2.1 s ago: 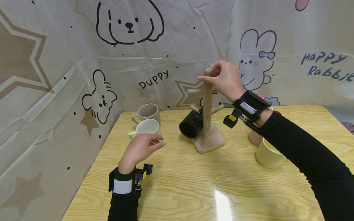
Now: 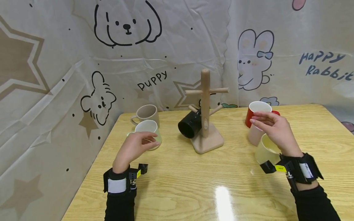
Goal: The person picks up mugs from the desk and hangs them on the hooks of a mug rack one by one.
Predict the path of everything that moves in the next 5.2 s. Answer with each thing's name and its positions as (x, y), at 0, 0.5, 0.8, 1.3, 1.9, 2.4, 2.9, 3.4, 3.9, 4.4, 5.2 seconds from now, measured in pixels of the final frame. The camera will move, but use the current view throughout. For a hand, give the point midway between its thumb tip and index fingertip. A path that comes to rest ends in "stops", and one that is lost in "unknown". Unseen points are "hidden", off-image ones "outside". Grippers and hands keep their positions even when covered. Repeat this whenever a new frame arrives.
light green ribbed mug: (148, 130) (148, 130) (148, 130) (148, 135) (149, 135) (149, 137) (151, 136) (159, 138) (168, 138) (184, 144) (213, 150)
left hand: (155, 140) (127, 128) (126, 128) (132, 133) (134, 134) (132, 135) (133, 134) (140, 134) (148, 135) (161, 138) (187, 142)
right hand: (246, 117) (244, 119) (242, 120) (239, 122) stops

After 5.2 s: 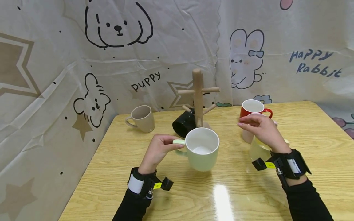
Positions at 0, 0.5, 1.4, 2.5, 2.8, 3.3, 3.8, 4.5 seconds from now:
light green ribbed mug: (202, 149) (208, 156) (207, 160) (204, 157) (204, 156) (204, 157) (209, 151) (216, 142)
left hand: (180, 142) (186, 146) (185, 148) (183, 146) (184, 146) (183, 146) (174, 141) (172, 142)
right hand: (233, 122) (234, 122) (229, 124) (197, 148) (197, 147) (197, 147) (202, 142) (211, 135)

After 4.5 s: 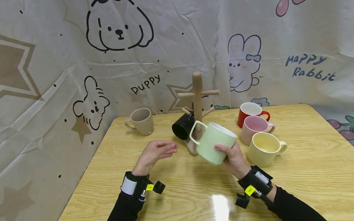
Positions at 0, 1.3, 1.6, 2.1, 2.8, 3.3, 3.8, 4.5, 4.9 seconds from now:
light green ribbed mug: (215, 144) (213, 144) (213, 144) (212, 140) (210, 140) (207, 141) stops
right hand: (210, 137) (208, 140) (208, 139) (207, 136) (205, 136) (204, 139) stops

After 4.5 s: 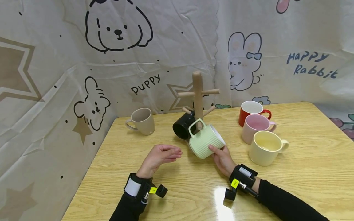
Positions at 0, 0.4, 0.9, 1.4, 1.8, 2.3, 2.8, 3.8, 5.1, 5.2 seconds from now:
left hand: (176, 148) (176, 149) (176, 149) (177, 149) (178, 149) (178, 149) (175, 146) (162, 134) (149, 143) (149, 143)
right hand: (205, 140) (205, 140) (205, 140) (206, 139) (206, 138) (218, 131) (221, 122) (244, 126) (243, 131) (243, 131)

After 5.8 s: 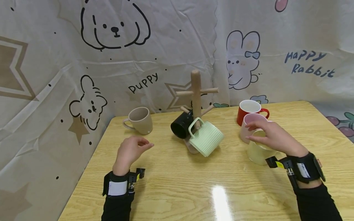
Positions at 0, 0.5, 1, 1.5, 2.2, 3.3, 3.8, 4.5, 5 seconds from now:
light green ribbed mug: (206, 139) (206, 139) (206, 139) (206, 139) (199, 140) (189, 137) (188, 136) (187, 128) (187, 127)
black mug: (181, 125) (181, 125) (181, 125) (181, 125) (184, 122) (203, 118) (203, 118) (215, 122) (216, 123)
right hand: (241, 133) (233, 118) (194, 75) (187, 81) (187, 79) (189, 80) stops

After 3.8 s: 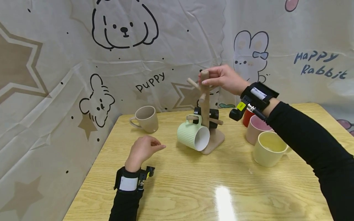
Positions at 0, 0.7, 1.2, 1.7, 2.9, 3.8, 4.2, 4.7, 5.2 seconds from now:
light green ribbed mug: (194, 136) (193, 127) stops
black mug: (209, 118) (221, 122) stops
left hand: (160, 146) (160, 146) (159, 146) (160, 146) (161, 146) (161, 147) (160, 147) (140, 135) (127, 116)
right hand: (196, 82) (197, 79) (197, 79) (202, 73) (238, 129) (237, 132) (237, 133) stops

